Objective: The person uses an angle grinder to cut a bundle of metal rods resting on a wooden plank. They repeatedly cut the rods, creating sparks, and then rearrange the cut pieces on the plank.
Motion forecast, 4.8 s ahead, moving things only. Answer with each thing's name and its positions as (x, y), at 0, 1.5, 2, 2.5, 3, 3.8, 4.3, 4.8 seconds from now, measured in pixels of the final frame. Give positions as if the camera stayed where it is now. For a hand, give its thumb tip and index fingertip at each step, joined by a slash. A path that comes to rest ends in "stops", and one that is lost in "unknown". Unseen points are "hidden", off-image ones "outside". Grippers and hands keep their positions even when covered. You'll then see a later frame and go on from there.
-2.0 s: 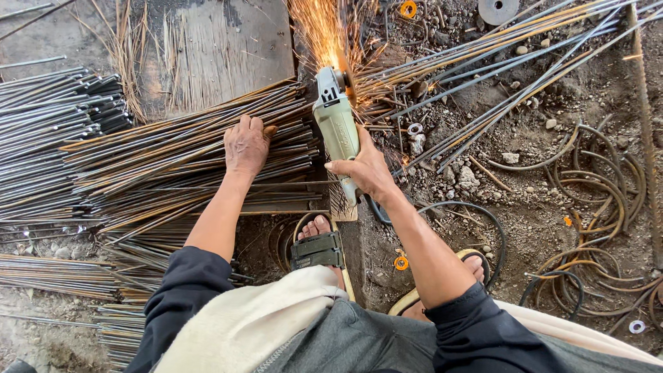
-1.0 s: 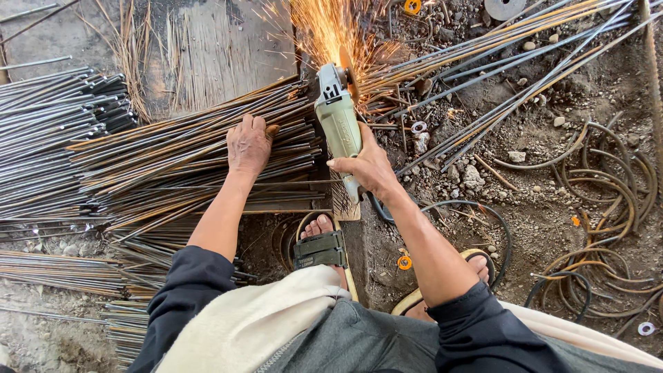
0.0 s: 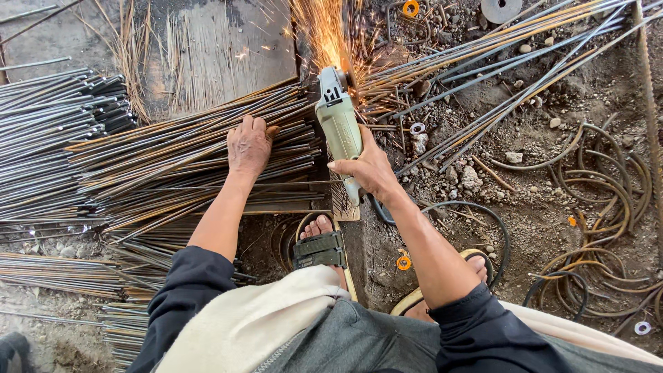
pale green angle grinder: (339, 125) (338, 125) (338, 125) (345, 128) (382, 101) (384, 99) (411, 98) (550, 127)
bundle of long metal rods: (435, 63) (435, 63) (433, 64) (428, 60) (469, 46) stops
left hand: (278, 128)/(260, 132) (278, 130)/(259, 133) (279, 130)/(260, 133) (267, 132)/(252, 134) (230, 146)/(212, 146) (383, 201)/(378, 203) (366, 199)/(359, 188) (288, 192)/(277, 181)
right hand: (326, 164)/(354, 123) (324, 163)/(354, 123) (323, 163)/(352, 124) (330, 174)/(360, 128) (352, 141)/(389, 105) (347, 136)/(385, 103) (377, 135)/(430, 100) (512, 161)/(568, 142)

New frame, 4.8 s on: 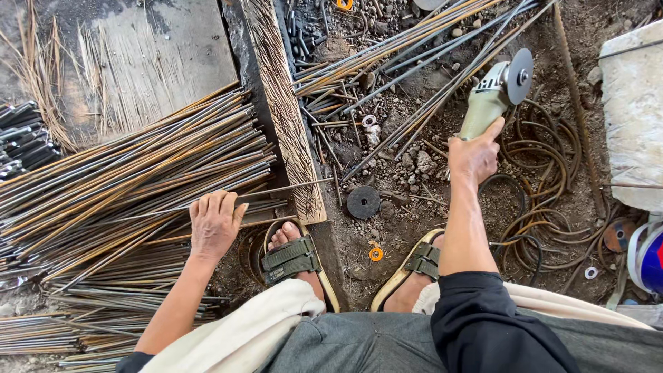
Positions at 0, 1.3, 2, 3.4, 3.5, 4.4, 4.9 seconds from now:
bundle of long metal rods: (394, 45) (394, 45) (399, 33) (419, 27) (423, 20) (380, 72) (349, 92)
left hand: (247, 205)/(233, 196) outside/(330, 32) (353, 64)/(334, 87) (369, 58)/(350, 76) (370, 53)/(354, 72) (320, 108)/(307, 123) (284, 114)/(270, 137)
right hand: (458, 142)/(503, 119) (355, 86)/(351, 82) (387, 29)/(391, 28) (394, 35)/(405, 48) (409, 24)/(427, 34) (264, 125)/(272, 118) (242, 156)/(256, 145)

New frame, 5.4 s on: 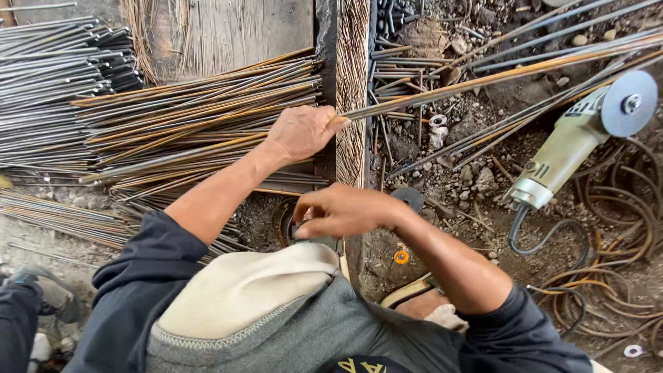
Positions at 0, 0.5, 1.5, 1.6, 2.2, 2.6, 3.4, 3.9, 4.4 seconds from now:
pale green angle grinder: (572, 140) (572, 140) (566, 138) (564, 137) (565, 141) (580, 134) (437, 100) (387, 114) (346, 117)
bundle of long metal rods: (414, 100) (390, 83) (368, 85) (367, 87) (377, 87) (383, 85) (383, 86) (383, 86) (403, 80)
left hand: (348, 114)/(326, 132) (324, 104)/(306, 107) (320, 104)/(301, 105) (320, 104)/(300, 111) (320, 105)/(299, 103) (318, 100)/(302, 96) (385, 176)/(394, 185) (316, 135)/(318, 131) (291, 113)/(291, 99)
right hand: (298, 229)/(294, 220) (420, 133)/(419, 109) (523, 148)/(578, 156) (516, 148)/(582, 157) (510, 170)/(590, 161) (522, 162)/(589, 141) (382, 131)/(437, 104) (354, 164)/(402, 116) (329, 163)/(366, 118)

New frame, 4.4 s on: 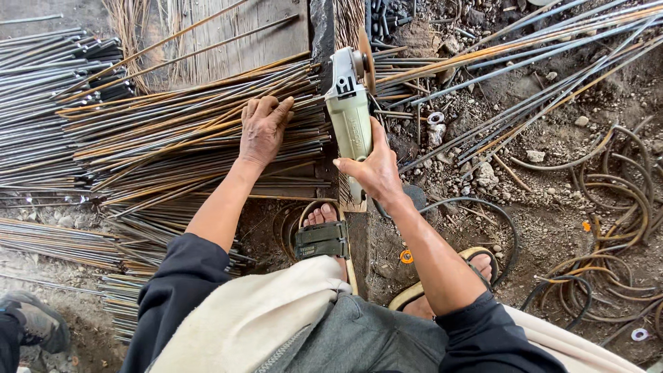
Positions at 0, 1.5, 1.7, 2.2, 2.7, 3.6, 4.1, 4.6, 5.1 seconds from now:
pale green angle grinder: (350, 116) (347, 120) (349, 120) (441, 69) (375, 97) (347, 115) (347, 114) (350, 123) (347, 119)
bundle of long metal rods: (409, 75) (394, 76) (395, 66) (395, 66) (395, 66) (403, 67) (406, 68) (408, 70) (417, 70)
single thin metal rod: hidden hidden hidden (226, 194) (260, 196) (250, 203) stops
left hand: (293, 115)/(292, 101) (283, 108)/(285, 103) (255, 107)/(256, 100) (306, 209)/(311, 203) (317, 186)/(323, 179) (280, 118)/(261, 113) stops
right hand: (337, 161)/(370, 116) (331, 163)/(366, 119) (332, 165)/(369, 119) (413, 118)/(454, 71) (356, 156)/(392, 97) (335, 160)/(368, 114) (334, 160)/(366, 113) (334, 168)/(365, 122) (334, 163)/(366, 118)

